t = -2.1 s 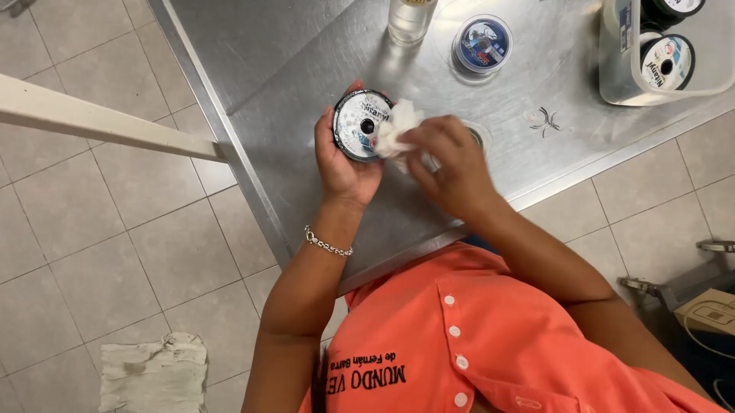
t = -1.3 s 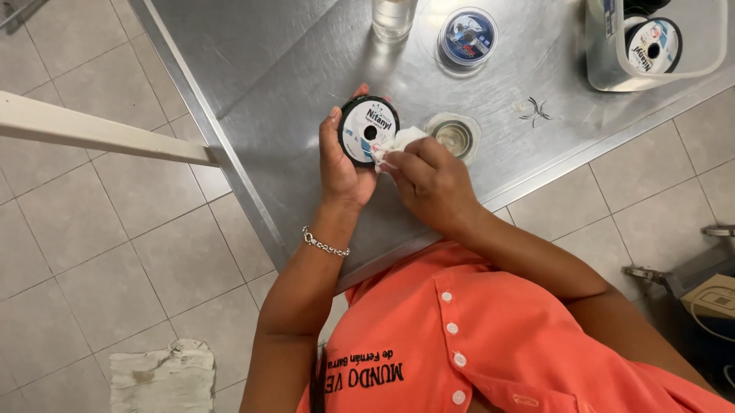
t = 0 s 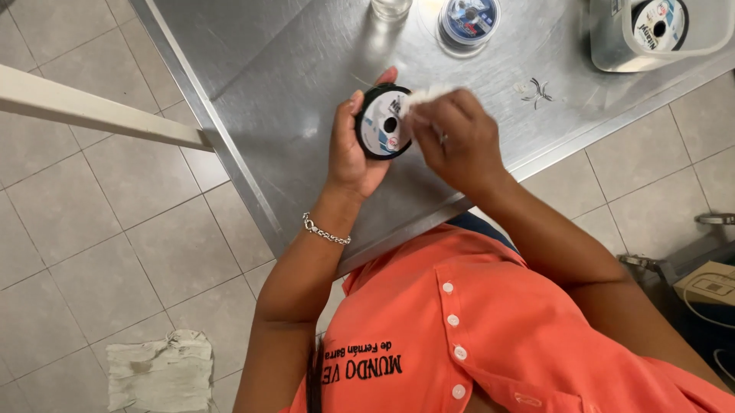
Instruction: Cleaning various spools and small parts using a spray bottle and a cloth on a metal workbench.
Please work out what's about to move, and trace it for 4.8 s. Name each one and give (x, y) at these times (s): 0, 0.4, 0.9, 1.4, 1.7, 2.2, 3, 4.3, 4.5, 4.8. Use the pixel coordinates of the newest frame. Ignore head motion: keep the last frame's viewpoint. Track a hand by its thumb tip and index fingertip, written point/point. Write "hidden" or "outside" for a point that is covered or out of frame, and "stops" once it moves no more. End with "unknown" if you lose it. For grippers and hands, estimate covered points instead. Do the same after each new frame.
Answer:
black Nitanyl spool with green line: (388, 123) (379, 143) (374, 113) (400, 106) (387, 122) (372, 121) (386, 143) (391, 136) (387, 137) (395, 140)
crumpled white cloth: (425, 100) (389, 109) (408, 149) (431, 94) (425, 116) (416, 102) (393, 88) (434, 111) (409, 113) (404, 132)
left hand: (358, 94)/(394, 74) (368, 101)/(403, 86) (335, 93)/(370, 66) (367, 101)/(381, 83) (320, 101)/(381, 62) (335, 90)/(365, 68) (367, 101)/(391, 99) (366, 107)/(391, 81) (368, 107)/(391, 82) (378, 109)/(400, 84)
right hand: (419, 116)/(418, 113) (381, 131)/(385, 129) (405, 161)/(409, 156) (410, 130)/(430, 91) (420, 127)/(418, 98) (412, 113)/(417, 83) (398, 114)/(379, 115) (440, 122)/(435, 113) (406, 134)/(401, 126) (415, 142)/(405, 125)

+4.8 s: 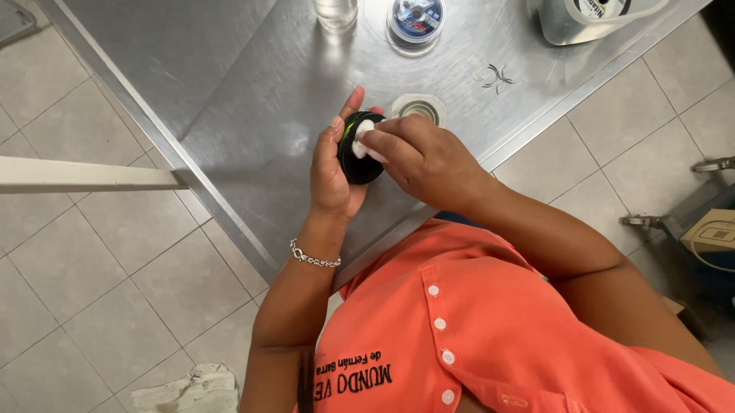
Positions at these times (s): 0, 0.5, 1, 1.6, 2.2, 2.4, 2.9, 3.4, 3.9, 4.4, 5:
black Nitanyl spool with green line: (362, 148) (365, 149) (337, 142) (355, 146) (342, 140) (345, 141) (344, 140) (335, 143) (353, 154) (369, 117) (354, 147)
crumpled white cloth: (365, 140) (375, 140) (416, 122) (380, 148) (366, 159) (368, 164) (369, 164) (353, 171) (343, 156) (416, 113) (407, 130)
left hand: (338, 121)/(357, 93) (340, 130)/(352, 98) (296, 120)/(315, 87) (330, 128)/(349, 95) (316, 125)/(329, 90) (311, 125)/(335, 88) (317, 125)/(338, 93) (303, 121)/(326, 108) (337, 123)/(365, 95) (320, 112)/(343, 91) (272, 122)/(346, 99)
right hand: (378, 149)/(365, 134) (382, 145)/(374, 131) (426, 135)/(431, 112) (373, 151)/(372, 140) (370, 167)/(362, 153) (353, 167)/(359, 164) (369, 171)/(356, 163) (355, 177)/(349, 171) (354, 159)/(343, 158) (395, 136)/(418, 102) (379, 153)/(404, 128)

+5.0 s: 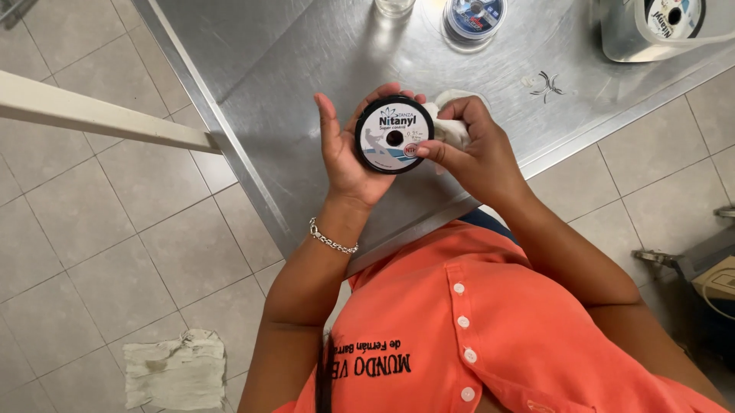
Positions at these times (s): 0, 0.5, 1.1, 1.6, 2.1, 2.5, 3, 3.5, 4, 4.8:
black Nitanyl spool with green line: (394, 135) (376, 125) (399, 141) (374, 124) (574, 20) outside outside stops
clear spool with blue label: (475, 13) (475, 13) (475, 13) (475, 13) (475, 13) (475, 13) (475, 12) (475, 11) (505, 61) (389, 105)
crumpled white cloth: (449, 126) (499, 99) (416, 108) (486, 154) (659, 92) outside outside (676, 57) (583, 80) (457, 113)
left hand: (316, 98)/(394, 86) (315, 92)/(379, 82) (373, 104)/(405, 86) (356, 112)/(368, 87) (580, 5)/outside outside outside (500, 49)/outside (510, 106)/outside (346, 66)/(395, 47)
right hand: (417, 145)/(445, 124) (489, 101)/(517, 75) (432, 115)/(420, 105) (491, 158)/(492, 150) (669, 94)/(666, 84) outside outside (682, 52)/(678, 50) (592, 80)/(591, 59) (464, 125)/(478, 106)

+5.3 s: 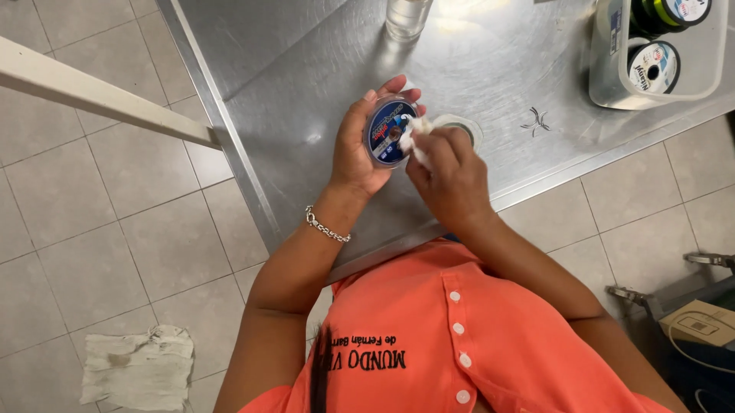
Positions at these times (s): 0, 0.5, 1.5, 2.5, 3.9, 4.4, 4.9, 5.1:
clear spool with blue label: (394, 132) (401, 144) (349, 116) (449, 136) (444, 119) (433, 113) (434, 116) (443, 116)
crumpled white cloth: (416, 137) (416, 122) (453, 169) (497, 120) (463, 132) (451, 129) (472, 120) (467, 106)
left hand: (368, 95)/(400, 79) (387, 109)/(420, 93) (316, 78)/(354, 60) (419, 131)/(430, 141) (434, 149)/(437, 106) (415, 134)/(424, 102) (410, 134)/(421, 105) (433, 141)/(439, 103)
right hand: (417, 146)/(418, 137) (418, 129)/(416, 121) (459, 181)/(452, 168) (481, 125)/(480, 111) (459, 143)/(459, 117) (459, 130)/(454, 111) (473, 130)/(462, 119) (470, 129)/(467, 115)

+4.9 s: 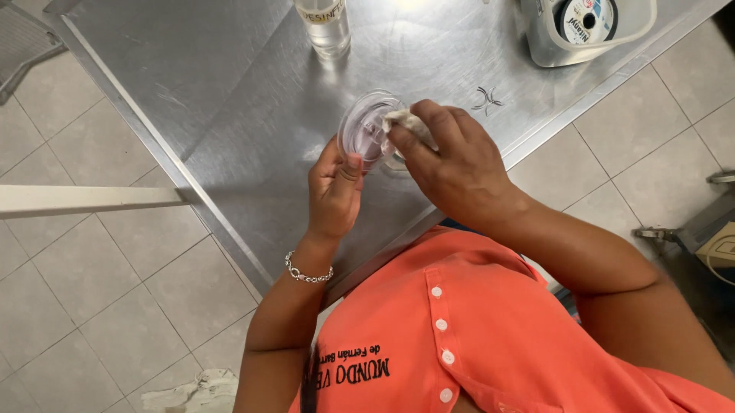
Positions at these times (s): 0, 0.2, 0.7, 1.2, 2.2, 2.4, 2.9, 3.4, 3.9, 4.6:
clear spool with blue label: (373, 128) (377, 129) (378, 133) (369, 127) (360, 148) (364, 149) (356, 145) (350, 144) (329, 136) (354, 143)
crumpled white cloth: (405, 125) (399, 113) (399, 141) (402, 135) (424, 137) (446, 140) (408, 153) (398, 159) (403, 169) (396, 143)
left hand: (354, 152)/(360, 121) (373, 156)/(370, 116) (370, 158)/(371, 121) (370, 155)/(367, 120) (347, 144)/(354, 143) (353, 148)/(358, 148) (341, 135)/(349, 145) (337, 130)/(340, 146) (308, 123)/(316, 138) (345, 125)/(351, 136)
right hand: (410, 134)/(395, 128) (409, 133)/(400, 121) (399, 146)/(400, 147) (397, 126)/(405, 126) (412, 129)/(413, 119) (436, 118)/(433, 114) (408, 152)/(399, 132) (400, 141)/(393, 135) (405, 150)/(395, 144) (409, 145)/(387, 139)

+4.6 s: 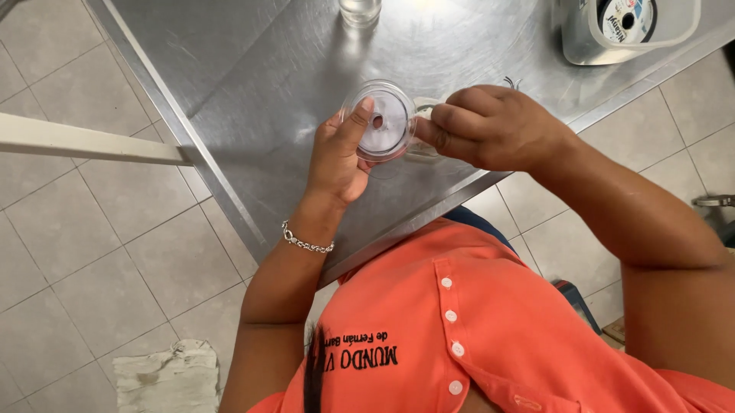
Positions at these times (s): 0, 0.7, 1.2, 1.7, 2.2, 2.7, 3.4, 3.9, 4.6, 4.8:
clear spool with blue label: (378, 120) (379, 110) (492, 53) (531, 28) (495, 12) (478, 30) (522, 10) (537, 14) outside (653, 9)
crumpled white cloth: (425, 124) (455, 131) (484, 90) (510, 75) (525, 56) (521, 50) (496, 78) (503, 84) (684, 91) (706, 93)
left hand: (372, 99)/(375, 112) (360, 95)/(364, 114) (456, 61)/(472, 78) (493, 46)/(499, 30) (437, 28)/(462, 46) (426, 50)/(447, 57) (478, 25)/(498, 32) (487, 23)/(503, 48) outside (633, 52)/(654, 12)
right hand: (439, 128)/(416, 119) (471, 117)/(460, 103) (490, 84)/(495, 70) (516, 71)/(507, 49) (536, 66)/(527, 37) (537, 58)/(518, 51) (506, 89)/(496, 70) (506, 99)/(497, 82) (697, 105)/(702, 78) (720, 110)/(729, 78)

